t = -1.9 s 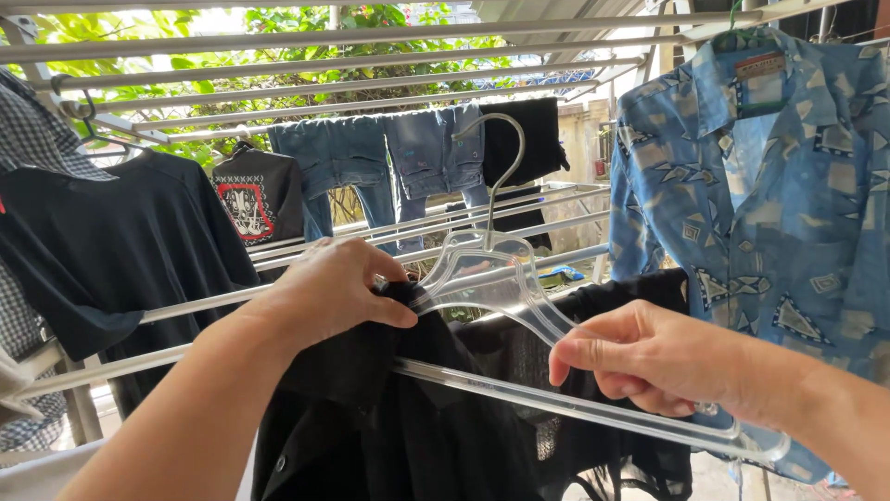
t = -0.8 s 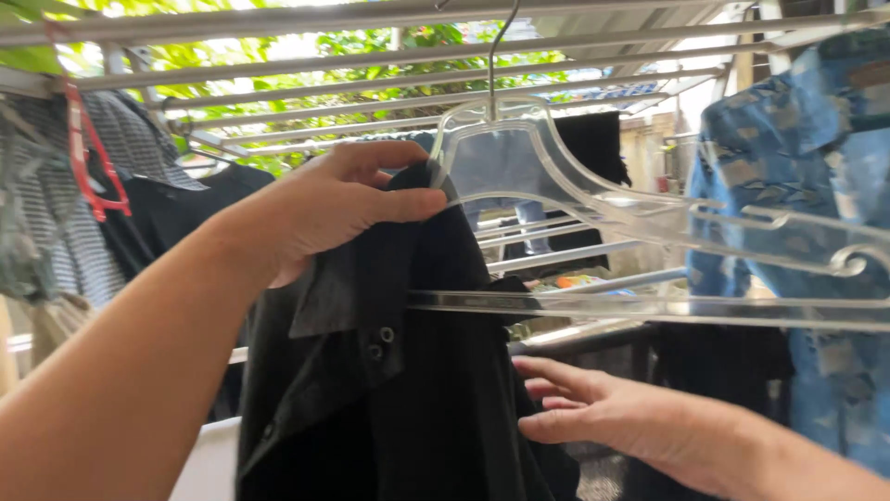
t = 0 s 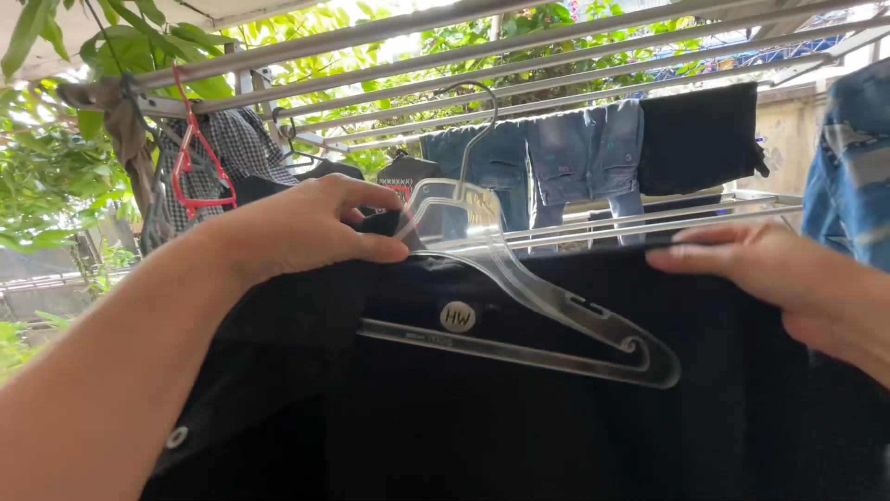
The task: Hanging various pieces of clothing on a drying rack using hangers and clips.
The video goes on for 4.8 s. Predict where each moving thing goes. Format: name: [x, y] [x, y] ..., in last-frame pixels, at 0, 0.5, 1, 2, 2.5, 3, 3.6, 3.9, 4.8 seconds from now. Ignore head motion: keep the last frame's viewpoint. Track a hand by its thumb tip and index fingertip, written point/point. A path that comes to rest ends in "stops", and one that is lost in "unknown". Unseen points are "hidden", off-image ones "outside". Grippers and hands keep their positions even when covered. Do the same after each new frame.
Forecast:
clear plastic hanger: [456, 276] [485, 126] [510, 95] [564, 105] [622, 94] stops
black collared shirt: [487, 404] [543, 325] [583, 247] [653, 278] [677, 273] [666, 289] [671, 304] [672, 295] [695, 315]
left hand: [406, 249]/[398, 200] [424, 137]/[404, 118] [480, 114]/[480, 105] [505, 117]/[506, 109] [526, 152]/[523, 135] [577, 284]/[527, 254] [584, 300]/[549, 298] [601, 306]/[595, 291] [658, 262]/[643, 197]
right hand: [669, 263]/[659, 271] [642, 103]/[644, 96] [620, 97]/[623, 75] [712, 68]/[714, 50] [710, 63]/[703, 54] [734, 261]/[787, 187] [887, 306]/outside [820, 294]/[877, 181] [716, 201]/[705, 199]

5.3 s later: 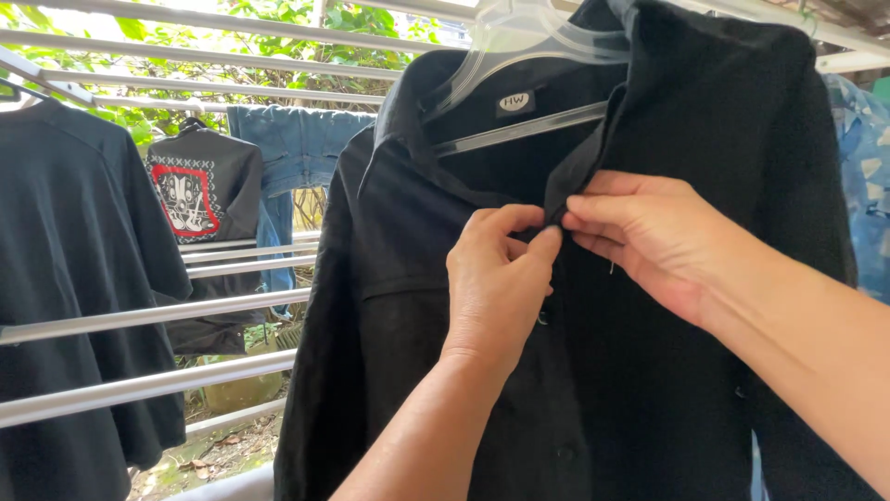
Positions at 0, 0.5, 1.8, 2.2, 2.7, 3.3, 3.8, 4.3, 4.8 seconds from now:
black collared shirt: [556, 306] [542, 302] [492, 258] [510, 256] [496, 274] [506, 284] [488, 281] [536, 272] [521, 289]
left hand: [549, 240]/[542, 216] [578, 237]/[562, 226] [530, 86]/[527, 71] [489, 57]/[503, 98] [451, 114]/[452, 123] [389, 176]/[318, 156] [375, 114]/[357, 113] outside [434, 314]/[429, 237]
right hand: [576, 202]/[577, 196] [592, 236]/[583, 252] [696, 86]/[651, 120] [695, 4]/[681, 23] [640, 122]/[634, 80] [537, 166]/[510, 136] [516, 99]/[541, 66] [530, 90]/[535, 71] [580, 214]/[576, 178]

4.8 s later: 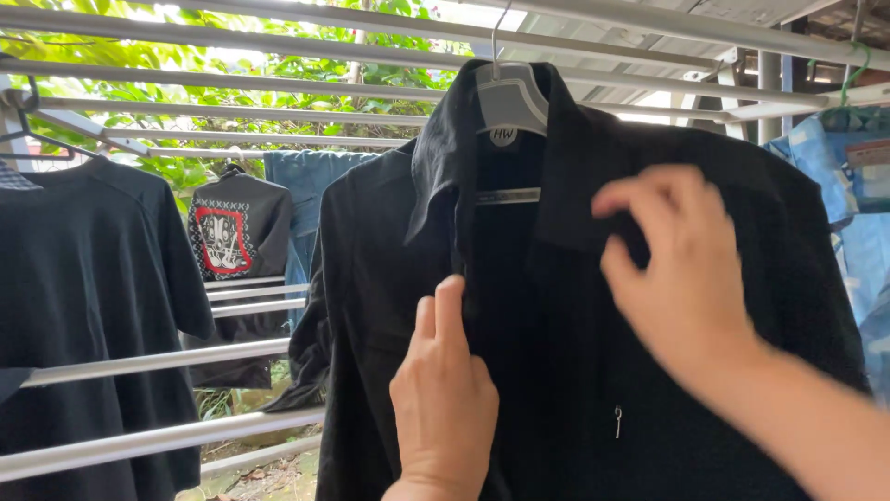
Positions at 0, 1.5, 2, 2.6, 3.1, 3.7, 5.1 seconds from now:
black collared shirt: [549, 327] [559, 347] [560, 347] [555, 343] [561, 336] [573, 321] [592, 319]
left hand: [457, 352]/[451, 272] [494, 368]/[485, 310] [514, 331]/[537, 327] [528, 330]/[529, 324] [514, 325]/[537, 333] [536, 326]/[547, 327] [532, 317]/[528, 317]
right hand: [612, 247]/[606, 210] [569, 300]/[587, 310] [578, 185]/[621, 233] [550, 328]/[560, 251] [572, 330]/[554, 318] [545, 314]/[561, 327] [549, 308]/[554, 301]

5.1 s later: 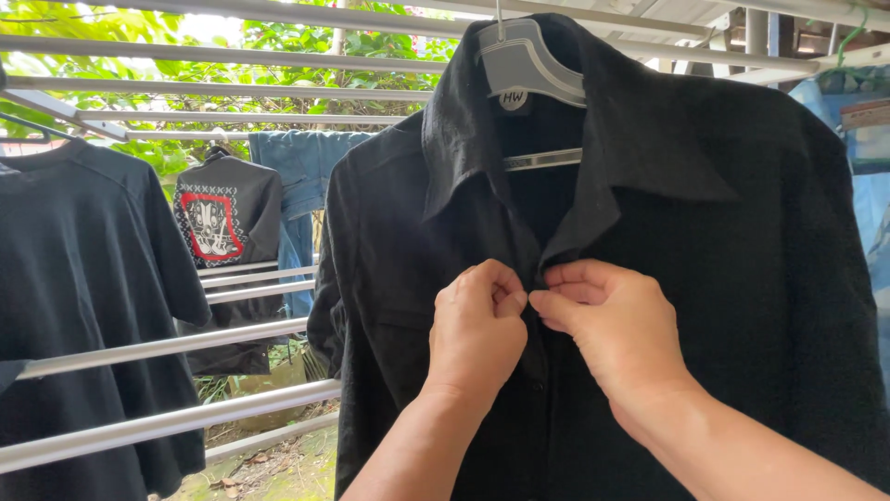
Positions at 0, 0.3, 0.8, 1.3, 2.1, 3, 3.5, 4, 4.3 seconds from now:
clear plastic hanger: [526, 86] [526, 86] [526, 86] [526, 86] [526, 86] [526, 86] [526, 86] [436, 56] outside
black collared shirt: [577, 299] [568, 301] [582, 295] [571, 296] [573, 292] [537, 273] [519, 272] [501, 270] [540, 224]
left hand: [517, 297]/[513, 297] [513, 291]/[515, 292] [532, 270]/[530, 291] [518, 285]/[521, 281] [510, 278]/[479, 252] [485, 309]/[483, 308] [466, 303]/[394, 284] [510, 380]/[401, 292] [436, 312]/[285, 283]
right hand: [533, 287]/[539, 281] [538, 288]/[530, 283] [535, 292]/[533, 285] [530, 288]/[533, 299] [605, 216]/[592, 235] [676, 136]/[698, 88] [625, 104]/[621, 80] [542, 125]/[552, 73] [635, 17]/outside

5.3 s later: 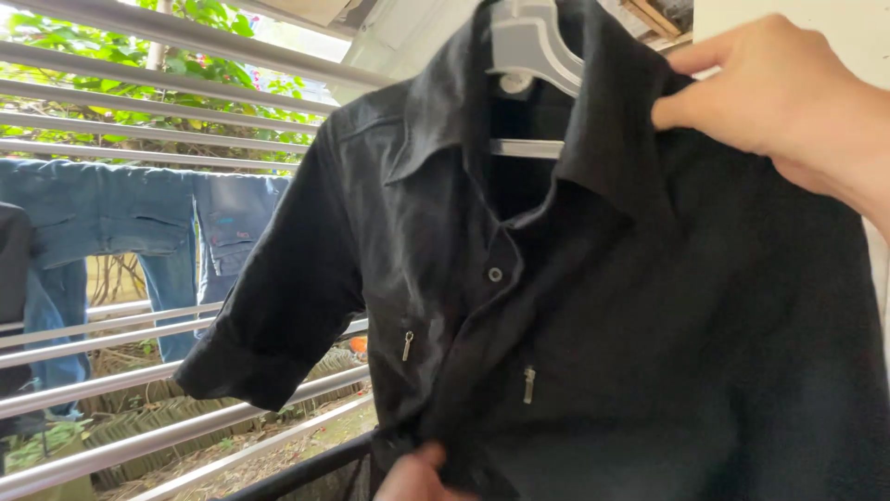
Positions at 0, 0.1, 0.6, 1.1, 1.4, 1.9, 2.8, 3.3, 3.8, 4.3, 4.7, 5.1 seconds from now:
clear plastic hanger: [531, 70] [532, 73] [481, 139] [474, 156] [464, 122] [444, 134] [455, 157] [455, 157] [455, 157] hidden hidden hidden
black collared shirt: [556, 292] [565, 284] [497, 266] [505, 327] [524, 288] [496, 264] [489, 268] [497, 280] [357, 199] stops
left hand: [403, 382]/[454, 370] [372, 336]/[425, 318] [310, 155]/[333, 146] [397, 257]/[415, 272] [384, 365]/[341, 339] [465, 332]/[433, 313] [478, 406]/[488, 392] [516, 401]/[507, 359] [450, 386]/[466, 366] outside unknown
right hand: [660, 116]/[672, 71] [669, 132]/[675, 82] [574, 209]/[571, 174] [596, 195]/[592, 158] [564, 148]/[567, 109] [526, 135]/[519, 113] [531, 215]/[543, 176] [582, 274]/[609, 277] [531, 240]/[528, 209] outside unknown

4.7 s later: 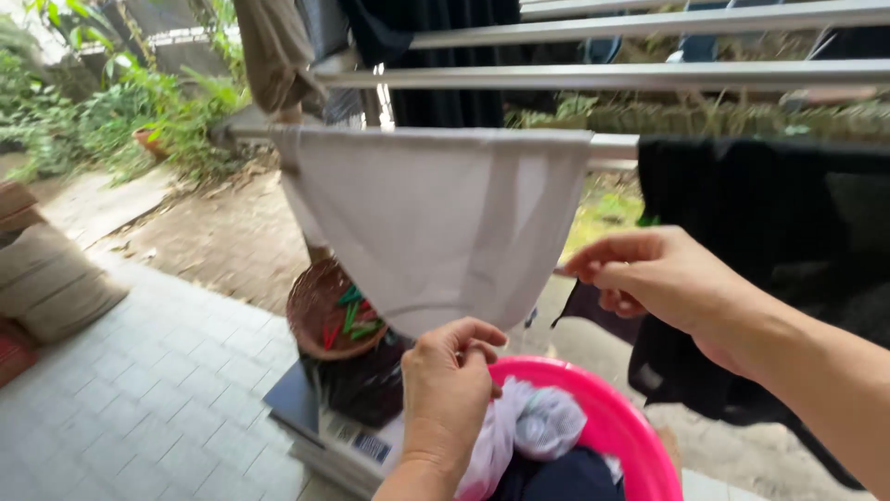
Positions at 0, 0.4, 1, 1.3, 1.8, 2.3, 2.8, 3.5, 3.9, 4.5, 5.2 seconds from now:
navy blue garment: [563, 480] [563, 480] [563, 480] [563, 480] [479, 469] [499, 289] [613, 202] [633, 112] [583, 1] [742, 77] [678, 85]
left hand: [475, 344]/[501, 337] [481, 498]/[494, 474] outside outside [477, 480]/[482, 472] [450, 283]/[490, 284] [474, 170]/[481, 180] outside outside outside outside
right hand: [590, 271]/[574, 277] [603, 459]/[590, 457] outside/[561, 486] outside/[577, 496] [473, 450]/[468, 459] [538, 419]/[555, 391] [702, 169]/[674, 167] [763, 113]/[719, 94] [635, 13]/outside outside outside

